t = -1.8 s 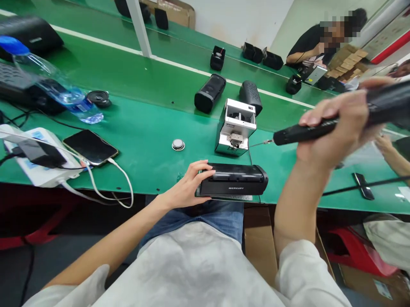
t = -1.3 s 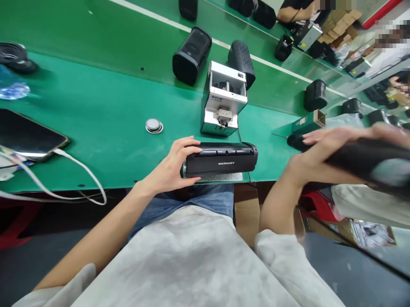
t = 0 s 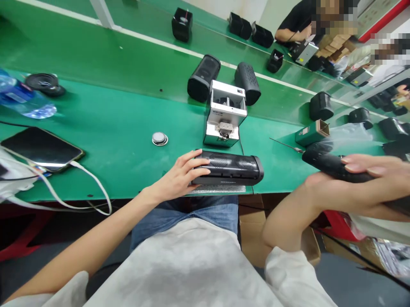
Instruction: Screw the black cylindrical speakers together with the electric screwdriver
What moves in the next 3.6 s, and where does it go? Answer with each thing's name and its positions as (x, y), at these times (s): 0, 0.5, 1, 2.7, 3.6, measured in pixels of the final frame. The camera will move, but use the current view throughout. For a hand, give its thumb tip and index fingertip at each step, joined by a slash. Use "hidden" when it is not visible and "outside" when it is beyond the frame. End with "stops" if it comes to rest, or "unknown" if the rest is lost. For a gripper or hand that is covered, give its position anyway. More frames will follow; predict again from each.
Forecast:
black cylindrical speaker: (227, 169) (225, 173) (224, 172) (216, 171) (224, 173)
black electric screwdriver: (362, 175) (320, 38) (303, 40) hidden (298, 42)
left hand: (198, 180)/(208, 173) (204, 190)/(197, 148) (204, 190)/(196, 148) (208, 199)/(207, 155) (204, 190)/(199, 152)
right hand: (365, 115)/(324, 127) (281, 5)/(286, 45) (273, 19)/(282, 38) unknown

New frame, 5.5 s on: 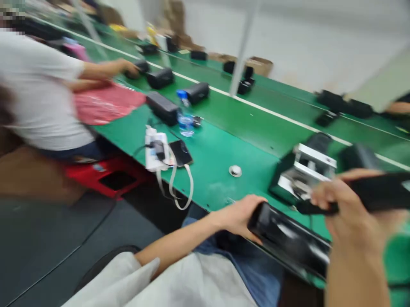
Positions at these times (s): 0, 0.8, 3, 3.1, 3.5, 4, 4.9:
left hand: (263, 256)/(270, 206) (260, 242)/(270, 202) (259, 246)/(269, 202) (259, 245)/(270, 202) (259, 243)/(270, 202) stops

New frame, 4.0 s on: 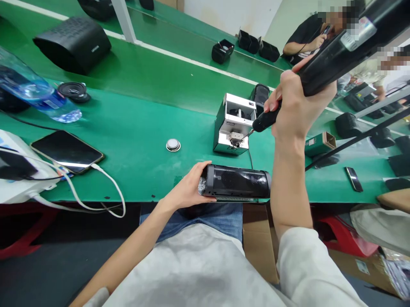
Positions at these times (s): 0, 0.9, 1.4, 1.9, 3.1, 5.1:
black electric screwdriver: (320, 71) (309, 82) (365, 132) (365, 138) (329, 148) hidden
right hand: (291, 58)/(293, 76) (282, 81)/(291, 82) (381, 109)/(381, 110) (366, 126)/(382, 112) (305, 143)/(324, 139) unknown

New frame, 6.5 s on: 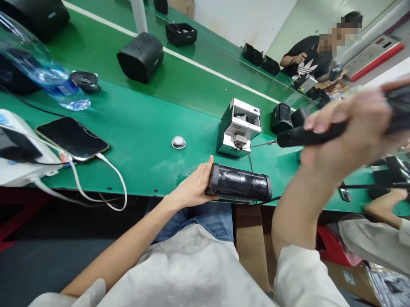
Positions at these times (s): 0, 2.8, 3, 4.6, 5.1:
black electric screwdriver: (352, 121) (324, 115) (320, 101) hidden (324, 199)
left hand: (217, 197)/(213, 155) (216, 197)/(221, 161) (215, 197)/(221, 161) (217, 199)/(223, 165) (216, 200)/(222, 165)
right hand: (367, 89)/(373, 103) (321, 88)/(329, 96) (319, 75)/(316, 88) unknown

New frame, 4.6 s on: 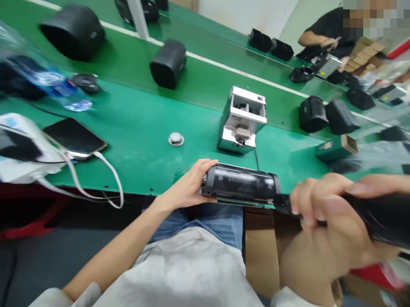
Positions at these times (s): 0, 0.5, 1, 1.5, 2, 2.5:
black electric screwdriver: hidden (346, 209) outside (346, 38) outside outside

